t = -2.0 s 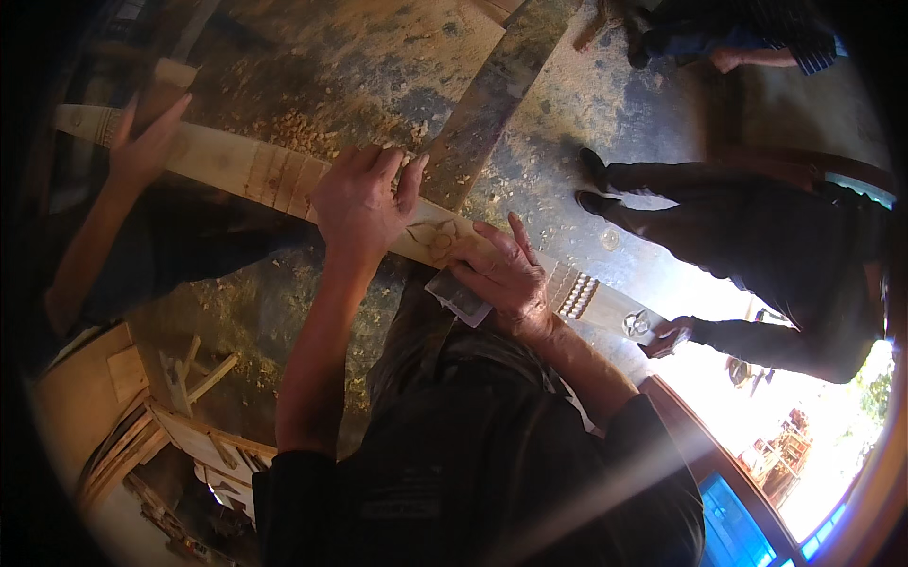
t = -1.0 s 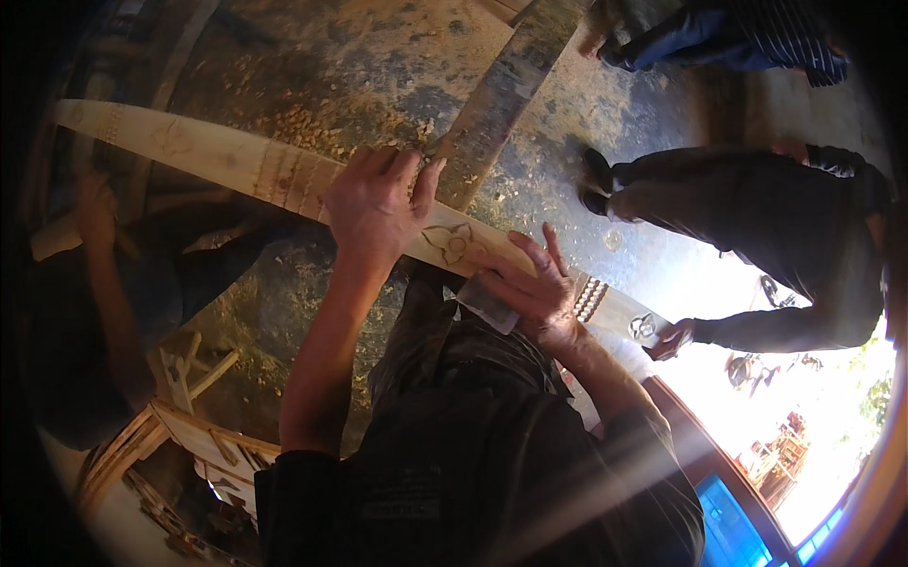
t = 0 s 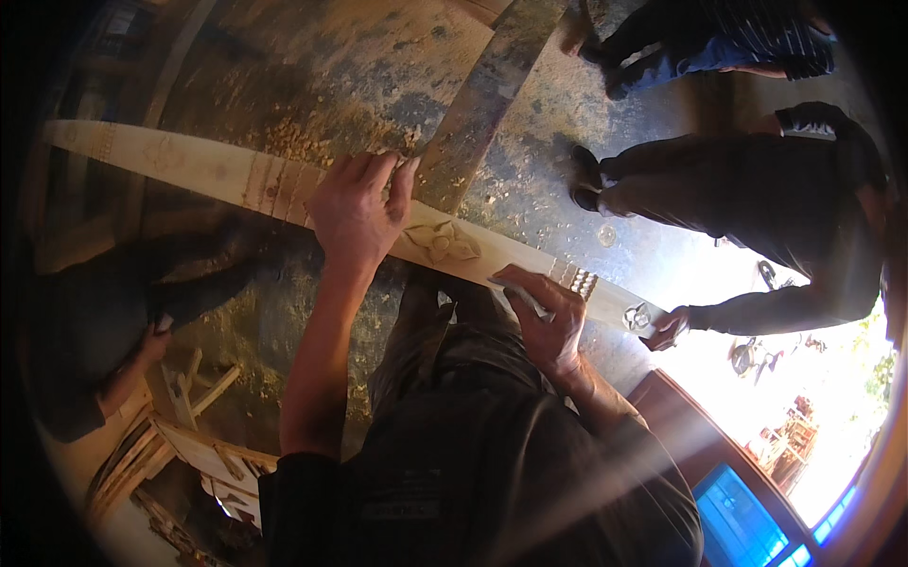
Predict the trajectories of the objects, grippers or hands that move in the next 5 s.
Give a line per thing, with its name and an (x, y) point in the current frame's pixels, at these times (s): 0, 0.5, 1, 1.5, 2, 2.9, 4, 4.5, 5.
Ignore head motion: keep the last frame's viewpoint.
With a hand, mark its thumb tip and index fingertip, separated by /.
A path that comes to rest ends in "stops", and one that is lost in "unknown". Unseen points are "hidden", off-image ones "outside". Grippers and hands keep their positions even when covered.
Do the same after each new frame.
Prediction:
grey sandpaper sheet: (474, 285) (490, 269) (487, 268) (473, 291) (462, 278) (463, 267) (461, 234) (438, 235) (446, 231)
left hand: (407, 159)/(397, 160) (447, 241)/(438, 224) (458, 264)/(460, 249) (440, 277)/(459, 276) (428, 263)/(450, 264) (439, 263)/(449, 233) (446, 257)/(443, 214) (455, 252)/(449, 224) (451, 247)/(446, 227)
right hand: (497, 295)/(493, 275) (491, 273)/(470, 269) (472, 279)/(458, 270) (465, 285)/(458, 261) (481, 281)/(485, 239) (463, 248)/(460, 231) (451, 230)/(446, 218) (451, 250)/(446, 238) (449, 263)/(452, 227)

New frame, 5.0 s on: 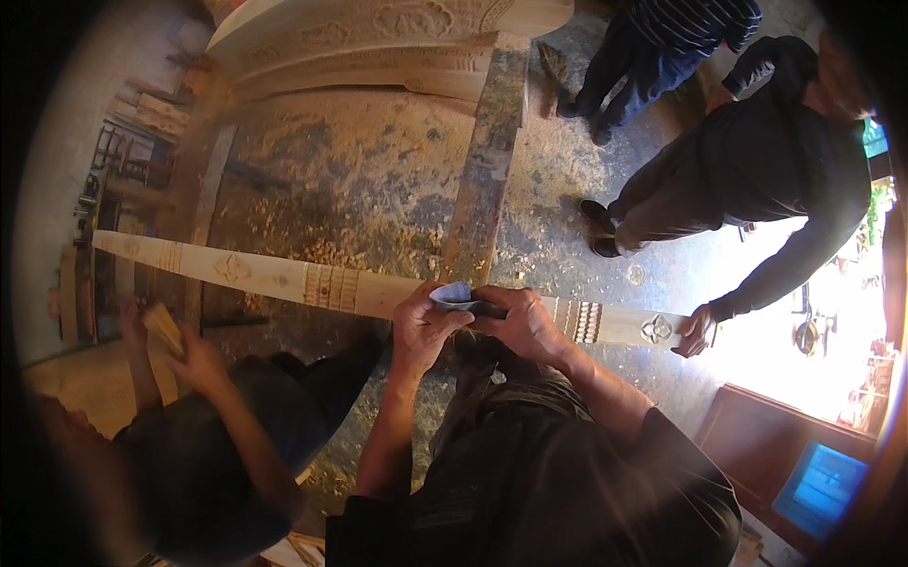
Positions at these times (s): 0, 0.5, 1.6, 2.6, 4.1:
grey sandpaper sheet: (461, 299) (476, 303) (496, 315) hidden hidden
left hand: (467, 310)/(461, 296) (461, 301)/(461, 291) (448, 281)/(443, 274) (449, 263)/(433, 263) (447, 260)/(437, 263)
right hand: (469, 323)/(467, 296) (479, 324)/(468, 299) (508, 319)/(497, 307) (512, 334)/(492, 327) (504, 336)/(486, 329)

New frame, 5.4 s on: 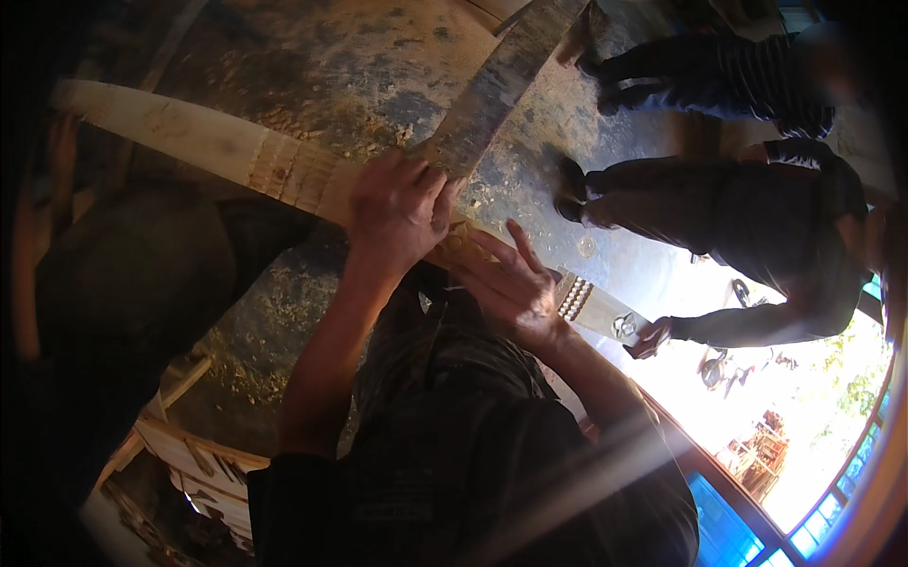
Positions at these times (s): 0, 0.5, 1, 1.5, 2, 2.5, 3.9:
grey sandpaper sheet: hidden hidden hidden (514, 256) (505, 251) (509, 255) (493, 240)
right hand: (485, 289)/(463, 276) (492, 288)/(474, 274) (493, 279)/(482, 268) (499, 250)/(502, 240) (492, 248)/(507, 250) (491, 251)/(504, 250) (476, 240)/(487, 238)

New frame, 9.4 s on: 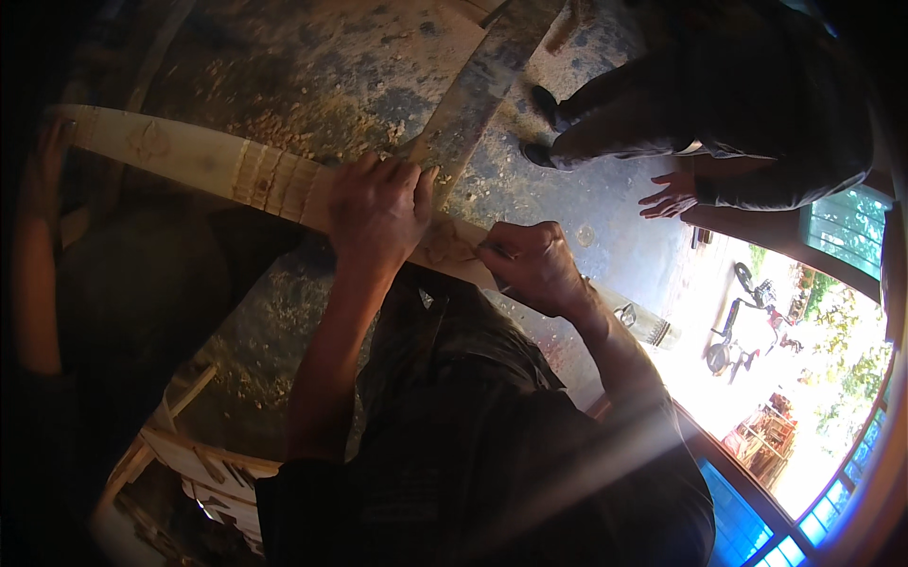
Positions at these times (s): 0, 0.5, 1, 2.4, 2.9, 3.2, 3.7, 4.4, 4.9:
grey sandpaper sheet: (497, 249) (482, 235) (479, 235) (448, 218) (433, 217) (435, 216) (454, 211) stops
left hand: (428, 168)/(406, 185) (425, 167)/(404, 184) (423, 169)/(403, 189) (370, 151)/(368, 139) (371, 150)/(368, 141) (370, 152)/(370, 136) (373, 151)/(369, 146) (373, 151)/(373, 140) (377, 148)/(371, 150)
right hand: (482, 251)/(489, 248) (469, 242)/(480, 241) (468, 240)/(479, 238) (439, 223)/(449, 214) (424, 221)/(436, 212) (430, 221)/(438, 214) (443, 221)/(445, 209) (431, 222)/(440, 214) (440, 221)/(442, 212)

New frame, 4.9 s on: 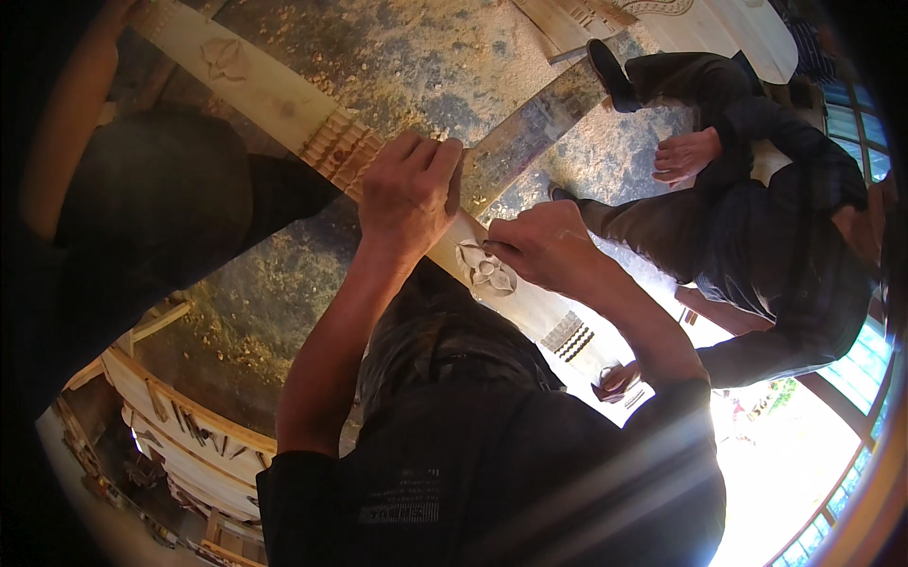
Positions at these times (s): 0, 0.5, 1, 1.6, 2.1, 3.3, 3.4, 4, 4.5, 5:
grey sandpaper sheet: (501, 247) (478, 243) (492, 245) (480, 338) (470, 314) (439, 356) (439, 361) (442, 349) (443, 327) hidden
left hand: (455, 159)/(452, 159) (449, 159)/(450, 158) (451, 159)/(454, 155) (448, 155)/(450, 144) (452, 234)/(463, 225) (422, 286)/(433, 278) (422, 284)/(437, 275) (419, 272)/(447, 276) (412, 266)/(435, 265) (422, 268)/(442, 269)
right hand: (487, 246)/(492, 238) (470, 244)/(487, 242) (477, 242)/(490, 241) (469, 331)/(478, 327) (468, 305)/(478, 297) (455, 339)/(469, 302) (450, 334)/(466, 294) (448, 312)/(461, 282) (456, 338)/(470, 302) (444, 307)/(462, 271)

